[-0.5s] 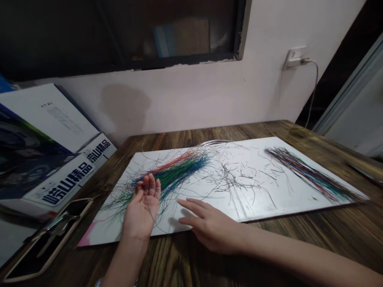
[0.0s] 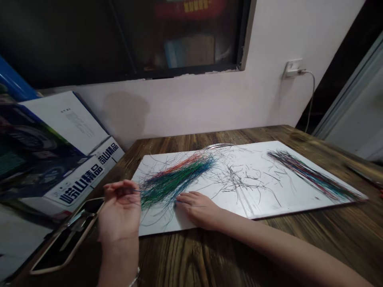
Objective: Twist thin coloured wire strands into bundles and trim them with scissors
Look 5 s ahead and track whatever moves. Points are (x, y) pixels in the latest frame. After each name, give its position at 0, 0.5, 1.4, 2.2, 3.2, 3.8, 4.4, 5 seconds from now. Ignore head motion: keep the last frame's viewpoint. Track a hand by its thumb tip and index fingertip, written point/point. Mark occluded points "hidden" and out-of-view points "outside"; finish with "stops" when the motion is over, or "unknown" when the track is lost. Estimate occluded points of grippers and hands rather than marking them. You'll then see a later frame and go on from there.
small bunch of blue wire strands: (142, 195) (112, 238) (200, 186) (199, 187) (212, 195) (217, 198) (223, 203) (226, 202)
left hand: (113, 194)/(107, 190) (100, 199)/(91, 200) (199, 190)/(202, 191) (196, 190)/(199, 191) (214, 198)/(217, 200) (220, 201)/(221, 208) (218, 211)/(224, 210) (226, 201)/(225, 213)
right hand: (185, 214)/(176, 206) (192, 204)/(186, 204) (225, 154)/(223, 153) (268, 120)/(264, 114) (212, 209)/(216, 209) (225, 201)/(227, 197) (222, 202)/(222, 204) (229, 200)/(229, 200)

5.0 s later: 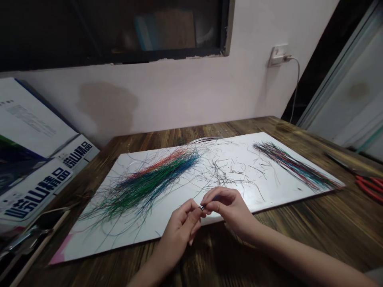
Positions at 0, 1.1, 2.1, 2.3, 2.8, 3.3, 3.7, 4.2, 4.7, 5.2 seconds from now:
small bunch of blue wire strands: (202, 208) (199, 206) (205, 213) (207, 215) (201, 208) (202, 207) (201, 205) (202, 209) (205, 212) (206, 214)
left hand: (203, 207)/(203, 220) (202, 207)/(203, 223) (206, 211)/(207, 230) (208, 214)/(209, 233) (204, 209)/(208, 219) (202, 209)/(205, 224) (200, 206)/(204, 220) (204, 211)/(207, 228) (206, 212)/(211, 231) (209, 215)/(212, 232)
right hand: (205, 207)/(206, 206) (215, 189)/(203, 201) (210, 203)/(190, 208) (208, 206)/(189, 208) (202, 206)/(199, 207) (204, 202)/(203, 206) (210, 193)/(205, 199) (206, 203)/(207, 207) (207, 206)/(202, 216) (207, 205)/(203, 217)

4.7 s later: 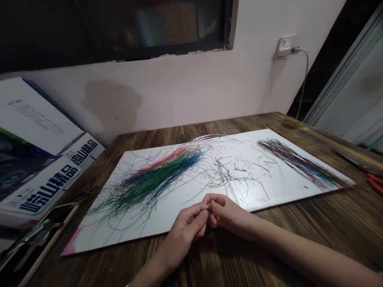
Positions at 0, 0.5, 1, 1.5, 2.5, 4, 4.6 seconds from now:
right hand: (210, 203)/(206, 213) (210, 201)/(207, 214) (216, 196)/(202, 208) (210, 212)/(200, 204) (211, 202)/(210, 208) (206, 201)/(216, 222) (209, 209)/(219, 219)

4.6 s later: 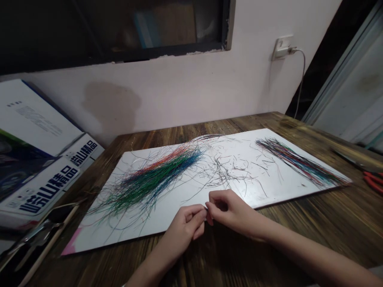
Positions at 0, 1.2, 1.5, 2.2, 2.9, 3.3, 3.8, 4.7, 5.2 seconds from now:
small bunch of blue wire strands: (207, 208) (206, 201) (207, 201) (212, 213) (213, 205) (212, 201) stops
left hand: (210, 208)/(210, 226) (205, 201)/(210, 218) (206, 203)/(210, 219) (215, 218)/(213, 237) (213, 211)/(216, 230) (210, 210)/(215, 226) (211, 209)/(217, 224) (212, 208)/(219, 220) (210, 208)/(218, 217)
right hand: (208, 207)/(217, 218) (215, 184)/(207, 201) (205, 197)/(206, 209) (213, 212)/(215, 210) (216, 195)/(219, 194) (211, 204)/(209, 199) (210, 202)/(208, 201) (210, 198)/(208, 198) (208, 200)/(208, 200)

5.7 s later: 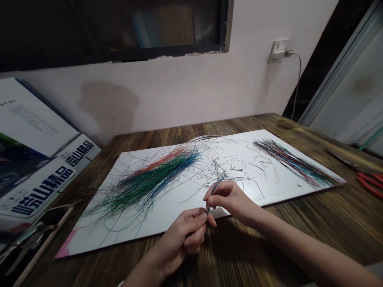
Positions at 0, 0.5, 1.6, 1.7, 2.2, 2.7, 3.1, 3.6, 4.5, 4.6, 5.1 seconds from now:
small bunch of blue wire strands: (209, 204) (209, 205) (213, 199) (210, 199) (212, 200) (208, 207) (208, 209) (189, 201) (192, 203) stops
left hand: (209, 213)/(215, 226) (208, 210)/(216, 229) (210, 212)/(216, 230) (208, 210)/(216, 226) (211, 213)/(217, 232) (214, 223)/(215, 234) (216, 228)/(217, 240) (198, 202)/(200, 206) stops
right hand: (205, 204)/(206, 203) (207, 203)/(209, 203) (208, 203)/(210, 201) (208, 201)/(209, 199) (207, 201)/(211, 202) (208, 196)/(211, 197) (206, 195)/(208, 196) (203, 194)/(206, 211) (197, 230)/(201, 228) (197, 229)/(200, 226) (201, 233)/(201, 228)

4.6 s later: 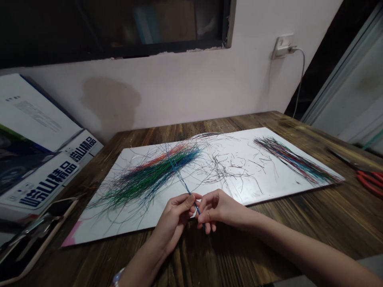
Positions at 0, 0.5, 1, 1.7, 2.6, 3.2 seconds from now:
small bunch of blue wire strands: (191, 197) (192, 196) (189, 196) (183, 191) (179, 195) (178, 196)
left hand: (199, 196)/(200, 199) (199, 197)/(200, 199) (196, 195)/(197, 197) (189, 190)/(190, 191) (181, 186)/(182, 185) (179, 185)/(180, 184)
right hand: (196, 221)/(199, 219) (200, 225)/(200, 221) (201, 227)/(196, 224) (199, 225)/(193, 228) (199, 232)/(189, 242) (199, 234)/(197, 255)

